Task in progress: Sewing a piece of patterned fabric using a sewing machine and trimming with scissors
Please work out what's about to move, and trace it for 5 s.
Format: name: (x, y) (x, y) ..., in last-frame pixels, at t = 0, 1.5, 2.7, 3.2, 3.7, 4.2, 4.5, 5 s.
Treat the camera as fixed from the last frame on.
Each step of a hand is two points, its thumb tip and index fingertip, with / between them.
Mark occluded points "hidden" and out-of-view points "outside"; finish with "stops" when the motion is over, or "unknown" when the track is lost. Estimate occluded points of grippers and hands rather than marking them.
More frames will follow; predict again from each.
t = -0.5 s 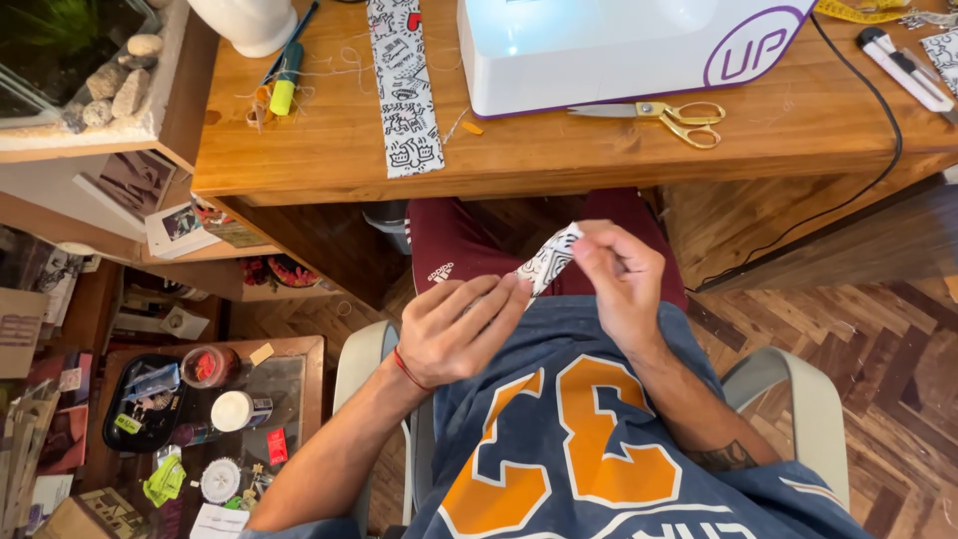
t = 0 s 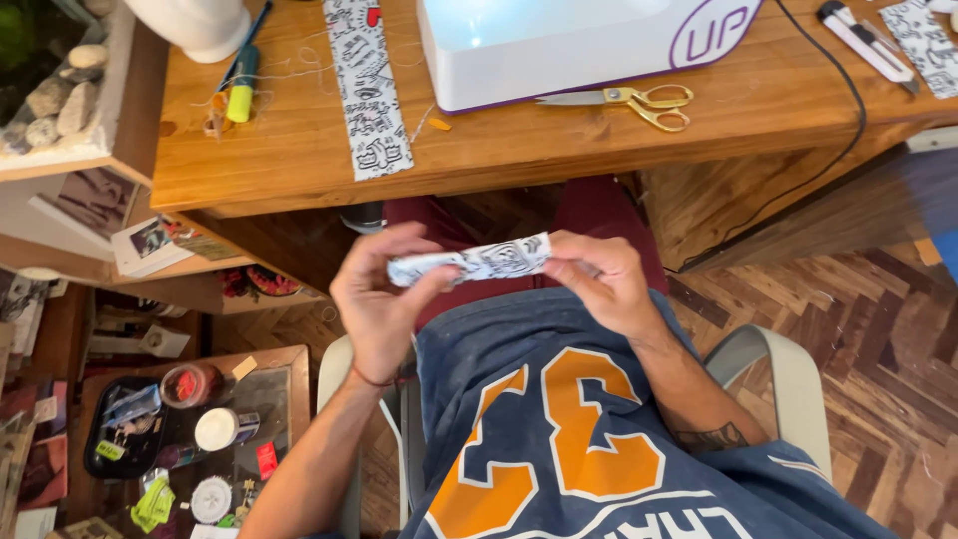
black-and-white patterned fabric tube: (472, 262) (420, 257) (397, 253) (329, 246) (409, 264) (440, 277) (439, 289) (448, 291)
gold-handled scissors: (623, 96) (623, 96) (628, 130) (483, 326) (470, 305) (504, 311) (508, 318) (506, 332)
left hand: (455, 267)/(418, 224) (436, 239)/(449, 221) (348, 212)/(384, 196) (253, 218)/(300, 194) (363, 247)/(395, 232) (377, 260)/(452, 240) (354, 262)/(395, 221) (365, 269)/(412, 279)
right hand: (541, 270)/(536, 259) (516, 325)/(463, 258) (624, 152)/(646, 121) (522, 337)/(496, 328) (467, 319)/(480, 291) (496, 312)/(493, 255) (497, 317)/(480, 280) (496, 329)/(479, 294)

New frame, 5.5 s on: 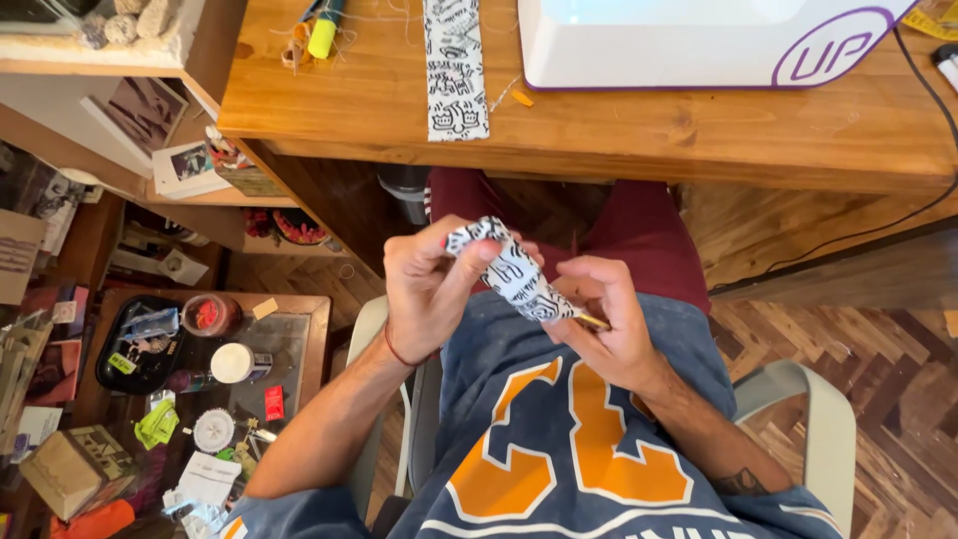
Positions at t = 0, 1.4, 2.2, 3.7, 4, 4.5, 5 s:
black-and-white patterned fabric tube: (512, 273) (523, 283) (521, 289) (537, 276) (534, 280) (520, 266) (532, 273)
left hand: (514, 244)/(519, 253) (520, 258)/(538, 245) (553, 256)/(556, 250) (569, 241)/(563, 286) (558, 248)/(542, 280) (516, 231)/(538, 217) (536, 247)/(553, 231)
right hand: (553, 315)/(568, 262) (562, 316)/(566, 280) (552, 318)/(564, 308) (562, 318)/(574, 314) (556, 322)/(567, 312) (562, 313)/(562, 275) (567, 308)/(582, 279)

